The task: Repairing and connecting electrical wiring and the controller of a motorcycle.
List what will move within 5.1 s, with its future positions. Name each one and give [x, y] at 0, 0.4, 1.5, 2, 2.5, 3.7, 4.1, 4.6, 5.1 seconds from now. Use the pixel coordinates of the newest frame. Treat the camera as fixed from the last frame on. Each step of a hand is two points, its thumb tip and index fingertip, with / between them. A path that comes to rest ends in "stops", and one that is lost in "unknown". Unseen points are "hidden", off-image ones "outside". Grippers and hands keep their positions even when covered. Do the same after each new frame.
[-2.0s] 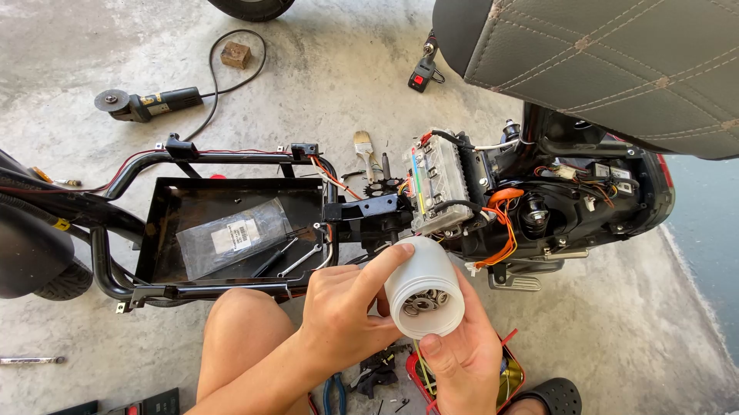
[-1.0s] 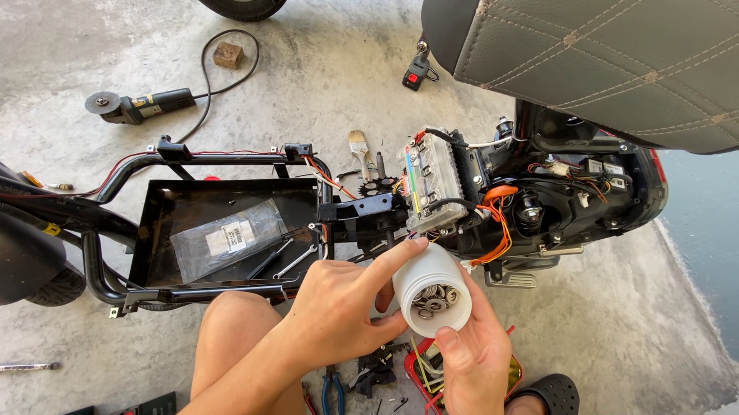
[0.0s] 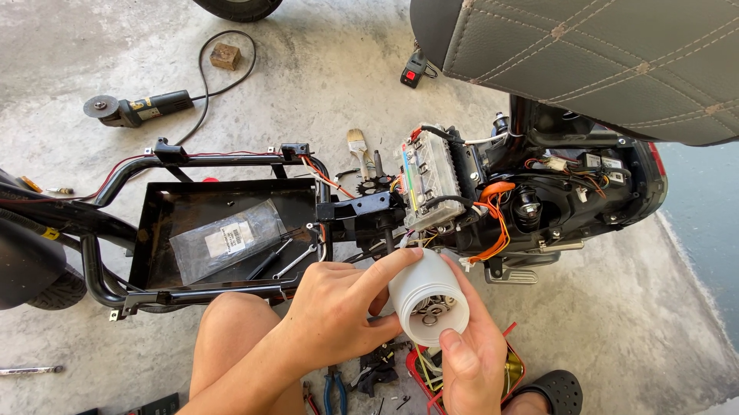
white plastic jar of washers: [427, 297] [425, 300] [430, 311] [431, 324] [429, 322] [543, 343] [506, 327] [474, 330] [464, 328]
thin black rod: [381, 406] [381, 406] [381, 406] [381, 406] [381, 406] [377, 383] [386, 365] [405, 391] [445, 340]
left hand: [407, 316]/[415, 248] [405, 321]/[413, 253] [401, 322]/[420, 264] [409, 340]/[433, 279] [321, 368]/[320, 327] [374, 389]/[370, 389] [387, 373]/[388, 360] [369, 407]/[383, 412] [451, 359]/[450, 349]
right hand: [444, 325]/[448, 263] [443, 328]/[447, 263] [490, 339]/[450, 265] [484, 272]/[408, 266] [453, 284]/[405, 291] [572, 322]/[520, 316] [536, 306]/[488, 296] [513, 308]/[467, 296] [507, 310]/[465, 294]

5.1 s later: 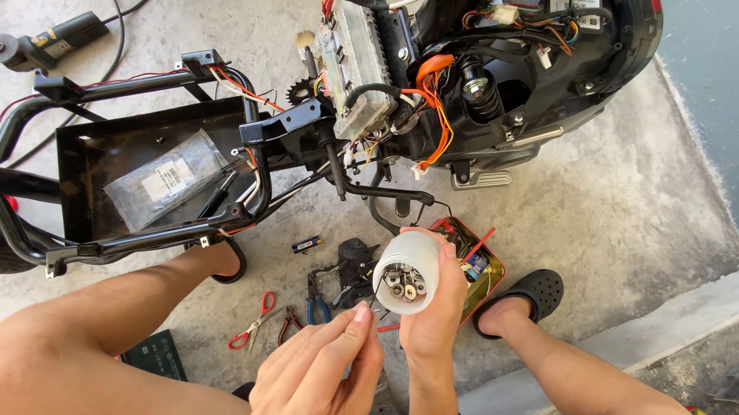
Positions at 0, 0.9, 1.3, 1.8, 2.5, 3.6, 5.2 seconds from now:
white plastic jar of washers: [408, 272] [415, 267] [419, 267] [421, 267] [426, 270] [469, 252] [377, 283]
thin black rod: [376, 290] [363, 286] [363, 291] [365, 291] [366, 294] [364, 329] hidden
left hand: [369, 316]/[360, 308] [362, 309]/[349, 304] [368, 320]/[355, 316] [370, 320]/[359, 312] [379, 323]/[365, 313] [361, 375]/[356, 352] unknown
right hand: [455, 247]/[411, 233] [458, 249]/[422, 230] [462, 249]/[425, 228] [464, 251]/[428, 229] [469, 257]/[431, 231] [498, 239]/[450, 223] [410, 268]/[372, 245]

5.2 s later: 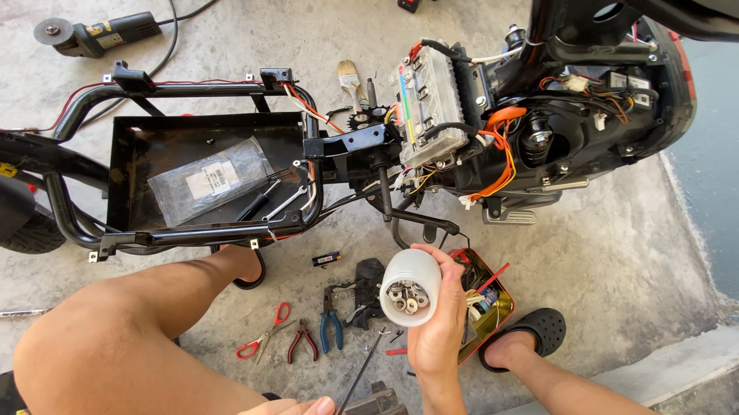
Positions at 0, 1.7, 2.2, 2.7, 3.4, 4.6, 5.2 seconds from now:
white plastic jar of washers: [410, 287] [339, 248] stops
small metal washer: hidden [330, 291] [349, 302] [342, 277] [335, 250] [337, 287] [331, 300]
short metal bolt: [209, 142] [209, 142] [209, 142] [209, 142] [213, 158] [316, 282] [307, 288]
right hand: [462, 268]/[421, 248] [347, 278]/[321, 257] [356, 305]/[339, 301] [338, 270]/[327, 267] [347, 249]/[327, 251] [354, 292]/[339, 277] [349, 306]/[337, 290]

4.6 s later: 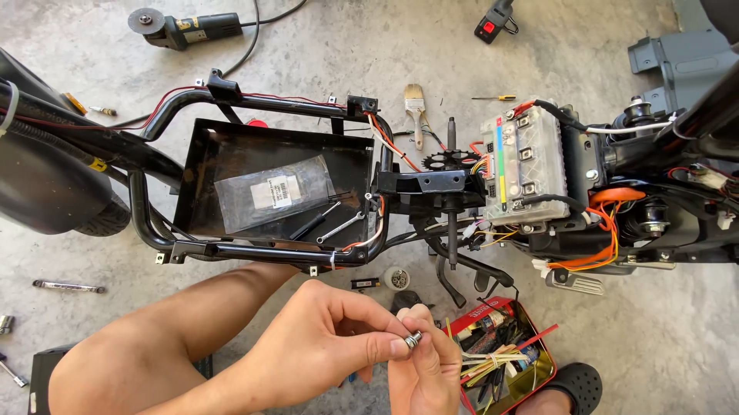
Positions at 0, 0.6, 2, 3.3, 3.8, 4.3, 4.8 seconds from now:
white plastic jar of washers: [397, 278] [397, 278] [401, 273] [457, 325] [614, 389] [658, 364] [649, 310]
small metal washer: [416, 338] [415, 357] hidden hidden hidden hidden hidden
short metal bolt: [411, 341] [396, 355] hidden hidden hidden hidden hidden
left hand: [400, 345]/[404, 346] [401, 354]/[399, 366] [315, 227]/[313, 221] [389, 339]/[440, 255] [565, 376]/[598, 295] [578, 348]/[624, 276] [575, 310]/[630, 231]
right hand: [425, 341]/[410, 321] [428, 363]/[417, 343] [407, 277]/[412, 278] [458, 350]/[505, 304] outside/[697, 344] [563, 372]/[679, 292] [564, 333]/[649, 233]

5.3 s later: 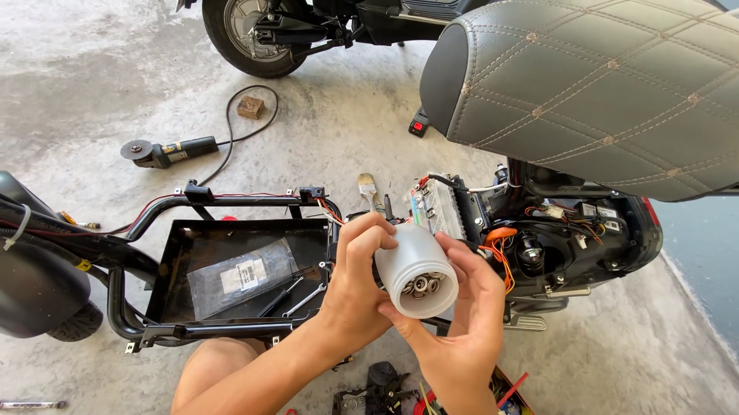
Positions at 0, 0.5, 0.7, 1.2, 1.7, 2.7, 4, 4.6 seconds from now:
white plastic jar of washers: [415, 271] [409, 247] [407, 249] [406, 260] [409, 260] [410, 258] [413, 278] [413, 277]
left hand: [423, 287]/[388, 238] [415, 277]/[408, 191] [415, 272]/[403, 192] [418, 271]/[400, 194] [418, 274]/[401, 195] [416, 271]/[392, 201] [424, 287]/[402, 219] [424, 285]/[398, 217]
right hand: [383, 309]/[453, 245] [402, 276]/[431, 216] [402, 277]/[437, 215] [403, 286]/[441, 221] [407, 289]/[456, 221] [390, 322]/[432, 283] [377, 326]/[409, 278] [377, 321]/[428, 268]

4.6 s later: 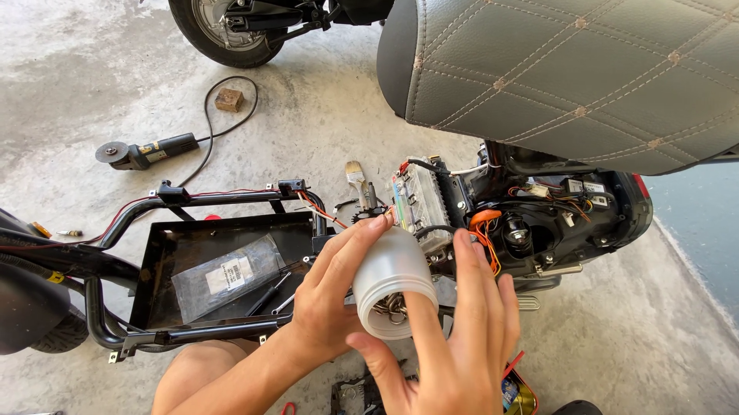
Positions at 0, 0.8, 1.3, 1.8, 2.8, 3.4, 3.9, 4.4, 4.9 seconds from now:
white plastic jar of washers: [394, 284] [402, 289] [398, 277] [394, 280] [392, 262] [392, 269] [393, 265] [386, 257] [371, 247]
left hand: [408, 289]/[371, 220] [409, 295]/[385, 225] [405, 289]/[374, 216] [405, 290]/[368, 217] [400, 268]/[363, 204] [400, 277]/[366, 205] [393, 275]/[362, 205] [394, 269]/[350, 196] [393, 253]/[336, 190]
right hand: [355, 335]/[408, 273] [352, 331]/[421, 274] [359, 322]/[423, 269] [353, 330]/[387, 288] [370, 336]/[391, 285] [351, 305]/[402, 257] [355, 299]/[416, 251] [354, 304]/[415, 250] [347, 313]/[380, 254]

